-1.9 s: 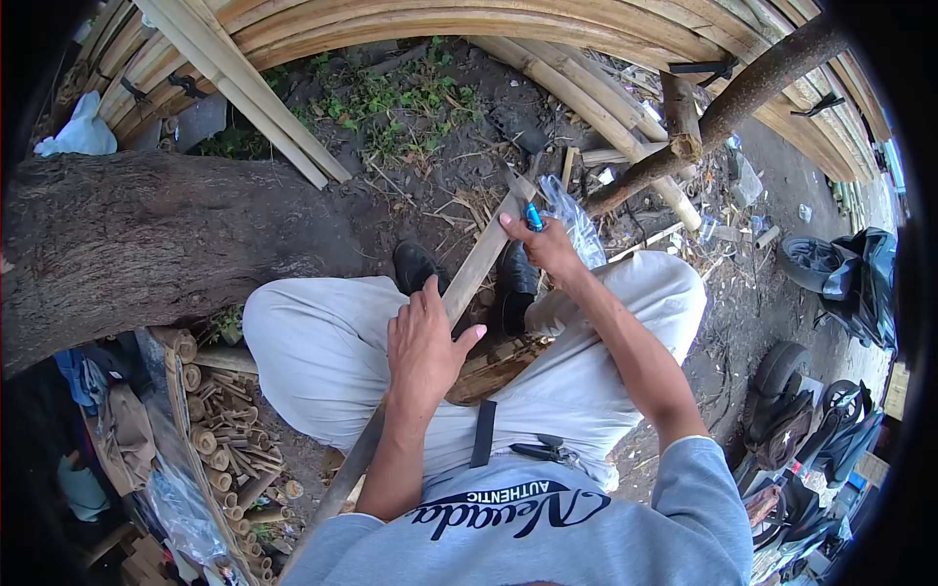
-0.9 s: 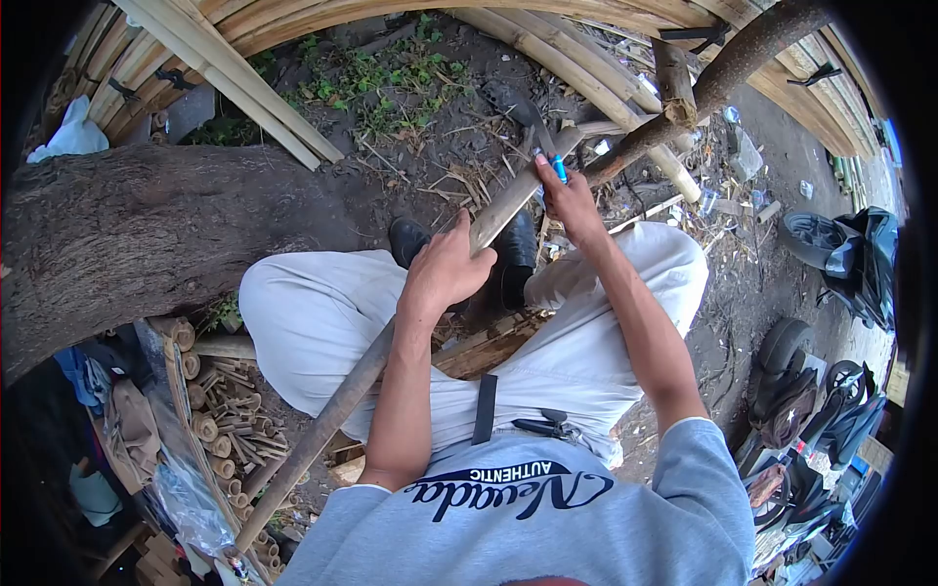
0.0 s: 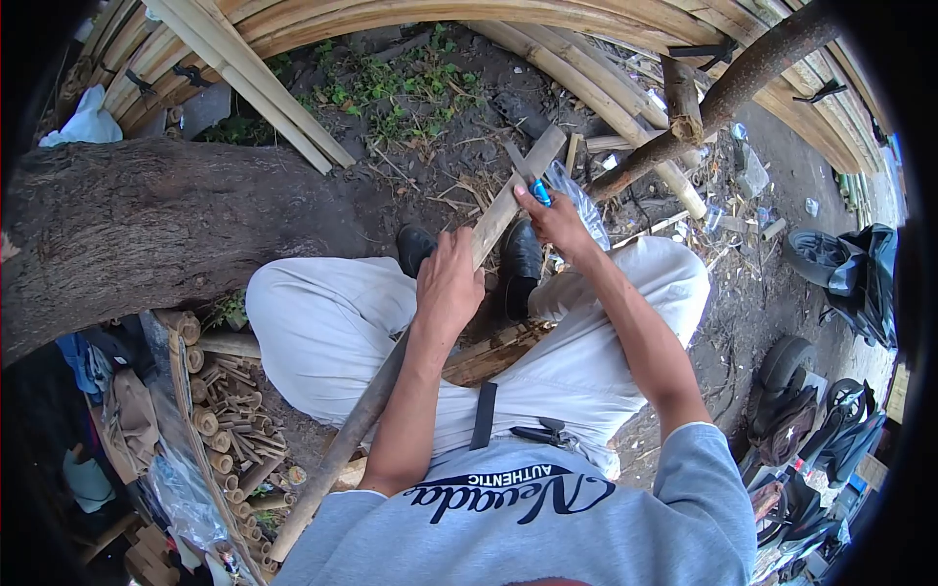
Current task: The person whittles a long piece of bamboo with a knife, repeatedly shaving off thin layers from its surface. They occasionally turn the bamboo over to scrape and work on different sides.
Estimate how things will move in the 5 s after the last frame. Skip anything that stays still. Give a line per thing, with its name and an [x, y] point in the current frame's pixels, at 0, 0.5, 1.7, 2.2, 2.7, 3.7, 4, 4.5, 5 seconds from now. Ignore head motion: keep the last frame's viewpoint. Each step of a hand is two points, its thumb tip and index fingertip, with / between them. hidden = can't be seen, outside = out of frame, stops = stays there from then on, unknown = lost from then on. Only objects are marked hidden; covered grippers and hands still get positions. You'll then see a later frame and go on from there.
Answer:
long split bamboo strip: [391, 366] [384, 377] [386, 376] [384, 369] [386, 370] [384, 371] [381, 368] [372, 375] [375, 381]
knife with blue handle: [532, 180] [543, 176] [536, 186] [478, 239] [477, 240] [540, 169] [521, 192] [501, 211] [498, 223]
left hand: [483, 275]/[466, 236] [475, 283]/[455, 264] [475, 282]/[460, 268] [466, 268]/[449, 259] [462, 272]/[448, 260] [464, 271]/[448, 260] [462, 264]/[445, 252] [470, 264]/[457, 259] [475, 274]/[472, 266]
right hand: [518, 188]/[538, 214] [526, 184]/[535, 212] [543, 188]/[566, 213] [479, 245]/[509, 261] [477, 245]/[510, 255] [544, 175]/[561, 202] [521, 193]/[530, 219] [501, 209]/[517, 231] [483, 239]/[499, 237]

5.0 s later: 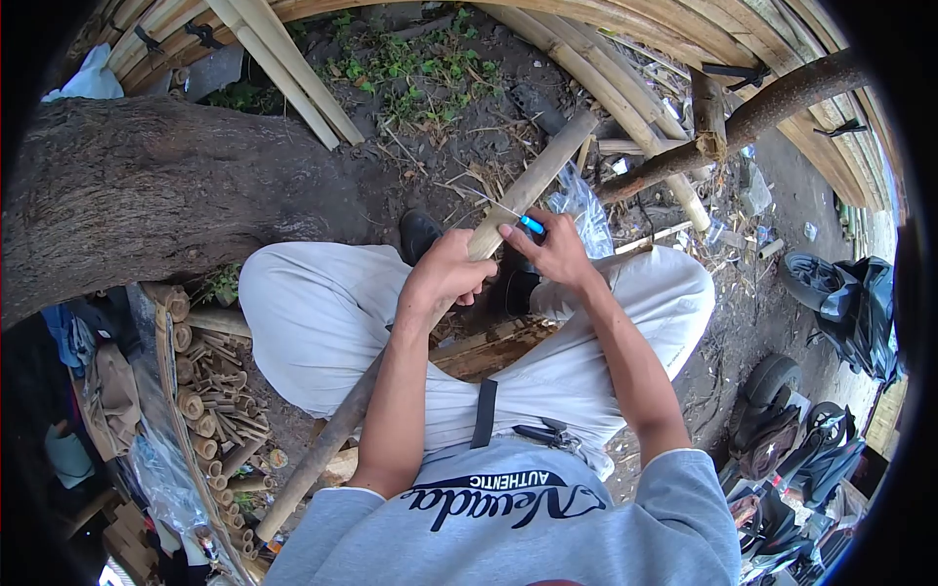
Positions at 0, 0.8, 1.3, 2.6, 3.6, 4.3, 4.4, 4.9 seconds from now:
long split bamboo strip: [377, 372] [388, 360] [388, 361] [386, 337] [380, 341] stops
knife with blue handle: [519, 217] [522, 207] [524, 205] [519, 223] [494, 237] [558, 177] [527, 203] [555, 179]
left hand: [491, 267]/[487, 258] [484, 264]/[467, 239] [488, 271]/[464, 245] [477, 248]/[454, 248] [468, 247]/[446, 249] [474, 260]/[451, 255] stops
right hand: [503, 231]/[517, 231] [501, 224]/[517, 245] [502, 223]/[525, 241] [520, 224]/[536, 249] [495, 243]/[518, 246] [564, 188]/[568, 211] [530, 209]/[542, 228] [560, 187]/[567, 212]

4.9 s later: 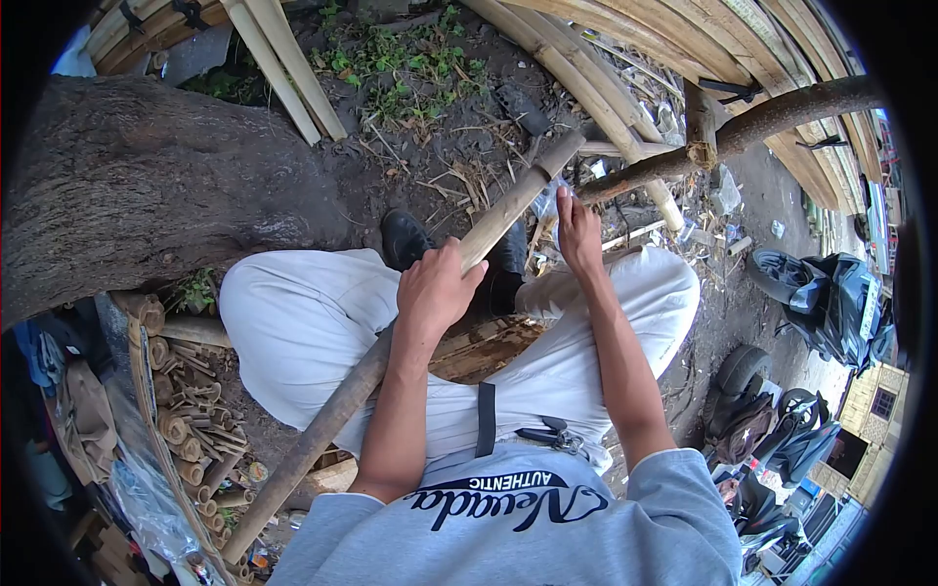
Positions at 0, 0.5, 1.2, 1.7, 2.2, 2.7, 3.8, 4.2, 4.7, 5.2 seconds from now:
long split bamboo strip: [381, 356] [381, 356] [384, 353] [378, 372] [372, 385] [369, 391] [390, 365] [381, 367] [379, 359] [373, 357]
knife with blue handle: [554, 182] [568, 179] [518, 215] [526, 214] [531, 211] [561, 199] [502, 248] [496, 238] [568, 180] [554, 190]
left hand: [482, 264]/[452, 251] [480, 263]/[449, 255] [485, 257]/[458, 251] [446, 226]/[446, 199] [473, 310]/[438, 285] [485, 310]/[437, 295] [480, 252]/[447, 231] [474, 255]/[448, 259] [467, 257]/[441, 262] [467, 259]/[438, 262]
right hand: [560, 190]/[564, 215] [572, 187]/[568, 213] [507, 224]/[517, 246] [508, 223]/[527, 244] [512, 221]/[530, 244] [543, 203]/[549, 225] [509, 258]/[516, 263] [492, 247]/[512, 246] [566, 190]/[577, 207] [554, 194]/[560, 211]

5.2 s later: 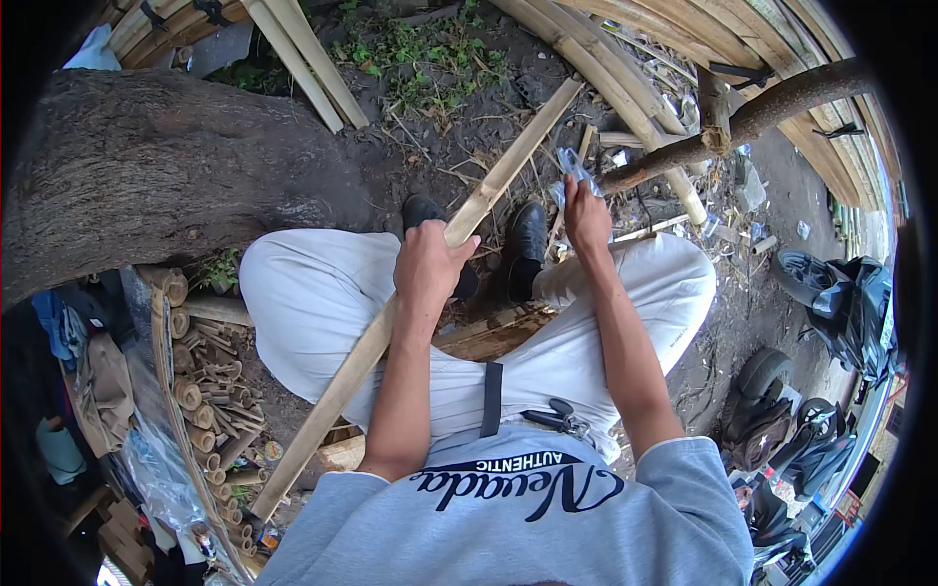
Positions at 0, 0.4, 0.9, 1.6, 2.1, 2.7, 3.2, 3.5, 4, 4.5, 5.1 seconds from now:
long split bamboo strip: [383, 330] [381, 335] [362, 366] [379, 378] [350, 314] [354, 331] [265, 383] [259, 388] [368, 325] [378, 326] [358, 342]
knife with blue handle: [567, 174] [514, 207] [538, 197] [529, 204] [546, 190] [559, 211] [443, 269] [413, 300] [597, 196] [510, 227] [463, 230]
left hand: [476, 238]/[449, 240] [478, 237]/[448, 238] [464, 266]/[431, 265] [510, 274]/[457, 241] [468, 222]/[446, 197] [470, 243]/[442, 206] [364, 239]/[332, 204] [350, 234]/[320, 199] [485, 241]/[454, 203] [486, 248]/[463, 216] [446, 272]/[420, 236]
right hand: [567, 178]/[575, 196] [508, 216]/[529, 222] [536, 206]/[556, 216] [512, 212]/[522, 237] [538, 193]/[519, 217] [548, 202]/[526, 214] [432, 267]/[412, 305] [408, 297]/[397, 350] [575, 189]/[553, 214] [512, 230]/[517, 248] [442, 233]/[455, 262]

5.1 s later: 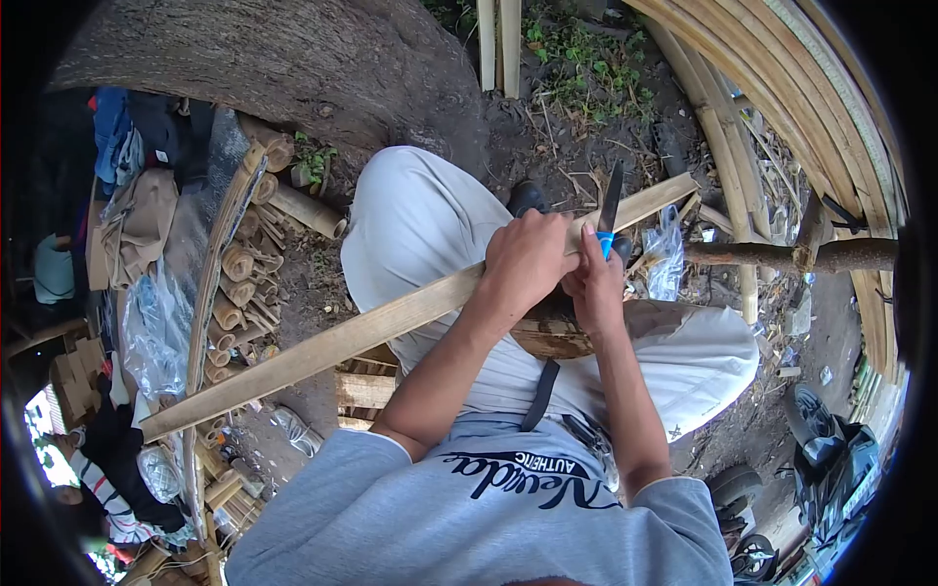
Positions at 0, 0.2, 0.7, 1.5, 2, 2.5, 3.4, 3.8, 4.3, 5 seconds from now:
long split bamboo strip: [462, 287] [446, 288] [473, 296] [498, 284] [483, 286] [476, 287] [473, 279] [472, 272] [461, 271] [458, 261]
knife with blue handle: [605, 233] [599, 233] [636, 242] [632, 254] [622, 251] [632, 242] [618, 235] [616, 224] [616, 207] [606, 203]
left hand: [575, 261]/[563, 220] [566, 265]/[551, 224] [603, 276]/[589, 229] [621, 255]/[612, 231] [606, 254]/[586, 229] [596, 257]/[579, 236] [593, 243]/[576, 219] [593, 238]/[576, 210] [573, 235]/[560, 209] [571, 216]/[558, 189]
right hand: [588, 227]/[586, 257] [585, 228]/[581, 252] [612, 234]/[596, 233] [636, 261]/[639, 279] [621, 255]/[629, 274] [633, 250]/[640, 269] [617, 237]/[625, 254] [617, 221]/[624, 240] [618, 212]/[626, 235] [604, 203]/[614, 218]

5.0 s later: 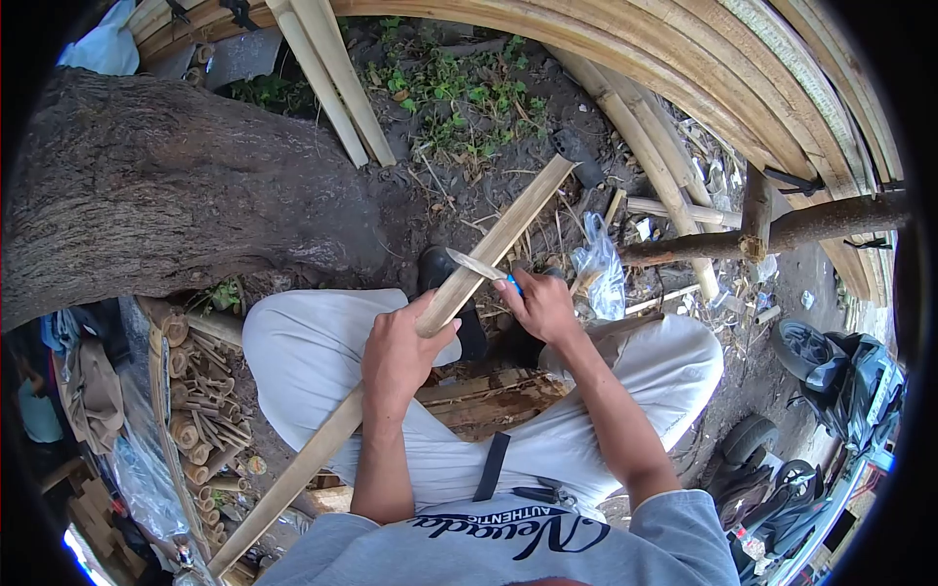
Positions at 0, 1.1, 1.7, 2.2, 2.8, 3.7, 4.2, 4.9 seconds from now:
long split bamboo strip: [353, 409] [359, 392] [388, 367] [379, 376] [377, 379] [394, 376] stops
knife with blue handle: [503, 277] [517, 262] [503, 274] [534, 255] [526, 261] [519, 263] [550, 247] [501, 275]
left hand: [457, 323]/[438, 291] [459, 312]/[444, 284] [479, 304]/[462, 281] [475, 318]/[459, 292] [471, 317]/[453, 292] [481, 303]/[463, 277] [486, 309]/[471, 283] [476, 305]/[464, 286]
right hand: [498, 282]/[517, 287] [514, 262]/[529, 277] [497, 275]/[517, 290] [531, 264]/[542, 274] [526, 268]/[539, 285] [516, 269]/[531, 283] [550, 258]/[557, 269] [499, 279]/[526, 299]

